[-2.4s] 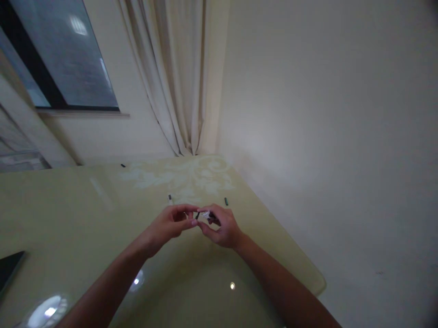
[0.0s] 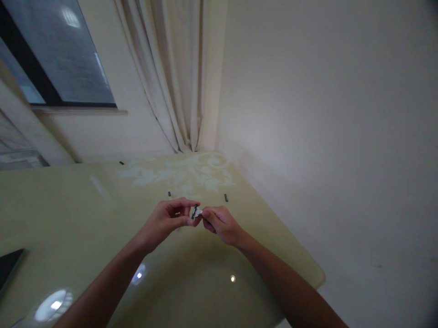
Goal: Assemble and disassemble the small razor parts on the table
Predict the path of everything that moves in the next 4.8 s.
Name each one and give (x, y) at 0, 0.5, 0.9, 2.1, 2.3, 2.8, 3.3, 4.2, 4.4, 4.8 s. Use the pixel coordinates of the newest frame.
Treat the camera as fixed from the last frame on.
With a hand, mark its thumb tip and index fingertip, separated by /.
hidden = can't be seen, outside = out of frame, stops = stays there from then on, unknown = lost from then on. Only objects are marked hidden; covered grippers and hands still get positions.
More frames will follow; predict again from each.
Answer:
black and silver razor handle: (207, 220) (207, 219) (207, 211) (241, 192) (241, 197) stops
razor blade cartridge: (194, 212) (195, 213) (193, 204) (233, 186) stops
razor blade cartridge: (226, 198) (226, 198) (226, 198) (226, 198) (225, 198) (225, 197) (201, 207) (204, 219) (204, 218) (196, 206)
white toothbrush with dark bristles: (174, 210) (174, 210) (174, 210) (180, 207) (208, 195) (244, 185) (212, 200) (211, 204) stops
left hand: (197, 221)/(199, 207) (198, 221)/(200, 207) (195, 211)/(196, 200) (183, 211)/(175, 222) (208, 204)/(201, 215) (227, 203)/(223, 193) (205, 213)/(199, 201) (205, 224)/(207, 209) (205, 221)/(208, 209) (196, 211)/(197, 202)
right hand: (203, 209)/(194, 227) (203, 210)/(200, 229) (199, 213)/(198, 217) (235, 186)/(239, 191) (219, 188)/(220, 199) (238, 179)/(233, 187) (201, 204)/(204, 210) (202, 213)/(204, 216) (202, 212)/(204, 215) (207, 201)/(204, 211)

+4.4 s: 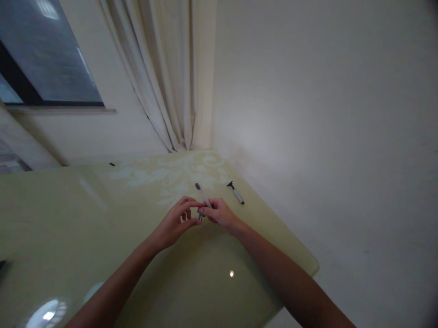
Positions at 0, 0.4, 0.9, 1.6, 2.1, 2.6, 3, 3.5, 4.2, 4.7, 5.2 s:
razor blade cartridge: (201, 217) (192, 205) (185, 199) (184, 203) (183, 201) stops
white toothbrush with dark bristles: (208, 202) (208, 202) (201, 203) (202, 202) (201, 204) (200, 208) (202, 200) (201, 203) (200, 207) (202, 200) (200, 201)
left hand: (202, 219)/(205, 207) (193, 210)/(193, 201) (185, 204)/(186, 196) (184, 205)/(186, 198) (183, 204)/(185, 196) stops
right hand: (198, 211)/(201, 214) (203, 199)/(201, 210) (201, 204)/(198, 208) stops

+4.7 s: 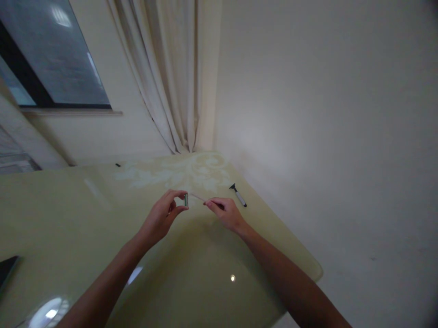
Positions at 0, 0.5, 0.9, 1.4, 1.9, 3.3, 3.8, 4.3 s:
razor blade cartridge: (186, 200) (186, 201) (187, 201) (186, 200) (186, 199) (210, 210) (227, 197) (218, 199)
white toothbrush with dark bristles: (205, 201) (203, 203) (203, 204) (207, 200) (204, 201) (237, 184) (248, 192) (248, 194)
left hand: (186, 205)/(187, 195) (186, 205)/(188, 196) (187, 205)/(188, 197) (186, 204)/(187, 195) (186, 203)/(187, 194) (207, 212)/(206, 203) (228, 200)/(224, 194) (214, 202)/(214, 195)
right hand: (204, 205)/(202, 211) (204, 205)/(206, 216) (203, 206)/(204, 216) (204, 204)/(203, 213) (204, 205)/(203, 215) (234, 184)/(234, 184) (249, 193)/(246, 193) (243, 191)/(244, 189)

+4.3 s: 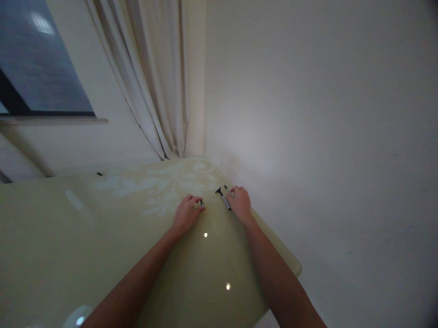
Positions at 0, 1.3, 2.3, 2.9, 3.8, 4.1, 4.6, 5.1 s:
black and silver razor handle: (224, 200) (140, 221) (140, 221) (138, 220) (188, 224) (188, 230) (212, 200) (220, 195)
razor blade cartridge: (218, 190) (135, 208) (135, 208) (133, 209) (175, 208) (172, 216) (182, 212) (202, 199)
razor blade cartridge: (202, 204) (127, 222) (122, 225) stops
white toothbrush with dark bristles: (233, 197) (233, 197) (154, 219) stops
left hand: (201, 207)/(200, 200) (128, 224)/(130, 217) (122, 217)/(123, 214) (143, 220)/(135, 233) (176, 216)/(178, 204) (176, 224)/(179, 211) (185, 218)/(184, 206) (205, 205)/(202, 200)
right hand: (230, 194)/(231, 192) (193, 196)/(194, 193) (158, 213)/(157, 208) (195, 206)/(194, 207) (183, 211)/(179, 221) (180, 219)/(180, 232) (214, 185)/(209, 196) (225, 181)/(218, 191)

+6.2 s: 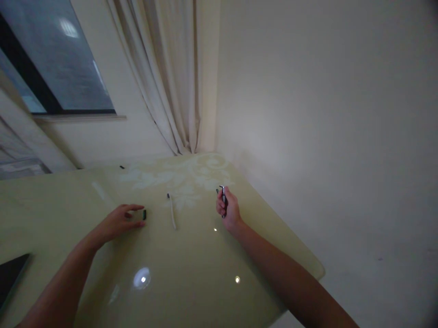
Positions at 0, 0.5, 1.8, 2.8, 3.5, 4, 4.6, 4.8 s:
black and silver razor handle: (224, 200) (213, 208) (210, 214) (210, 216) (211, 215) (207, 209) (233, 191) (232, 190)
razor blade cartridge: (144, 215) (182, 204) (192, 209) (192, 213) (193, 211) (187, 205) (226, 185) (224, 184)
left hand: (145, 220)/(143, 210) (179, 209)/(180, 199) (193, 217)/(195, 203) (195, 219)/(196, 206) (196, 218)/(195, 205) (189, 209)/(190, 200) (177, 214)/(169, 225) (179, 213)/(173, 223)
right hand: (225, 186)/(220, 196) (204, 202)/(201, 207) (201, 214)/(199, 219) (199, 217)/(199, 225) (199, 215)/(198, 220) (198, 210)/(197, 211) (228, 191)/(229, 193) (226, 188)/(229, 191)

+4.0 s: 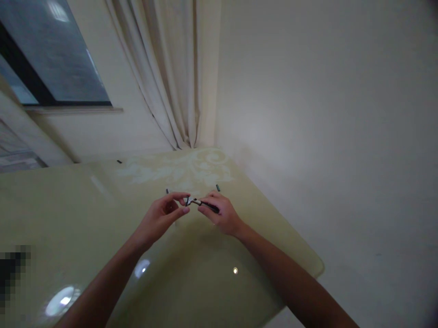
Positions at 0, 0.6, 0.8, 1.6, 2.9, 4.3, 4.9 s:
black and silver razor handle: (207, 205) (233, 187) (232, 186) (231, 190) stops
razor blade cartridge: (218, 188) (218, 188) (218, 188) (216, 188) (202, 211) (194, 201) (194, 199)
razor blade cartridge: (187, 201) (226, 180) stops
white toothbrush with dark bristles: (171, 208) (175, 206) (178, 202) (235, 185) (214, 207) (207, 206) (211, 202)
left hand: (189, 206)/(190, 196) (177, 210)/(169, 221) (178, 208)/(172, 218) (217, 191)/(215, 186) (201, 213)/(201, 205) (194, 205)/(196, 195) (194, 204)/(196, 193)
right hand: (198, 207)/(197, 207) (228, 187)/(229, 188) (226, 184)/(229, 187) (236, 173)/(229, 183) (203, 206)/(206, 208) (205, 199)/(212, 212) (206, 199)/(212, 213)

